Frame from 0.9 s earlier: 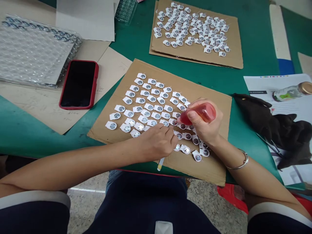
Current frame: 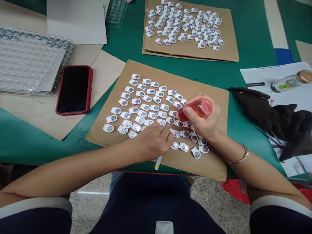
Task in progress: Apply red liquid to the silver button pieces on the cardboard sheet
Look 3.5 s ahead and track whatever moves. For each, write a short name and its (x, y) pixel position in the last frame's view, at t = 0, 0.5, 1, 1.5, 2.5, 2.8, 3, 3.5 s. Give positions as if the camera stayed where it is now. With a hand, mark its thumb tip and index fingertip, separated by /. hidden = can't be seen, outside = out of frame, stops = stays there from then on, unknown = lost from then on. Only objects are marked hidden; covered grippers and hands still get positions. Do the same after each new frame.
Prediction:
red liquid squeeze bottle: (196, 109) (198, 110) (201, 112) (206, 114) (202, 115) stops
thin white tool with yellow end: (159, 159) (159, 159) (156, 150) (154, 141) (154, 140) (154, 139) (153, 138) (152, 136)
right hand: (183, 110)/(188, 106) (182, 112)/(188, 108) (184, 114)/(192, 109) (190, 115)/(196, 109) (186, 116)/(191, 110) stops

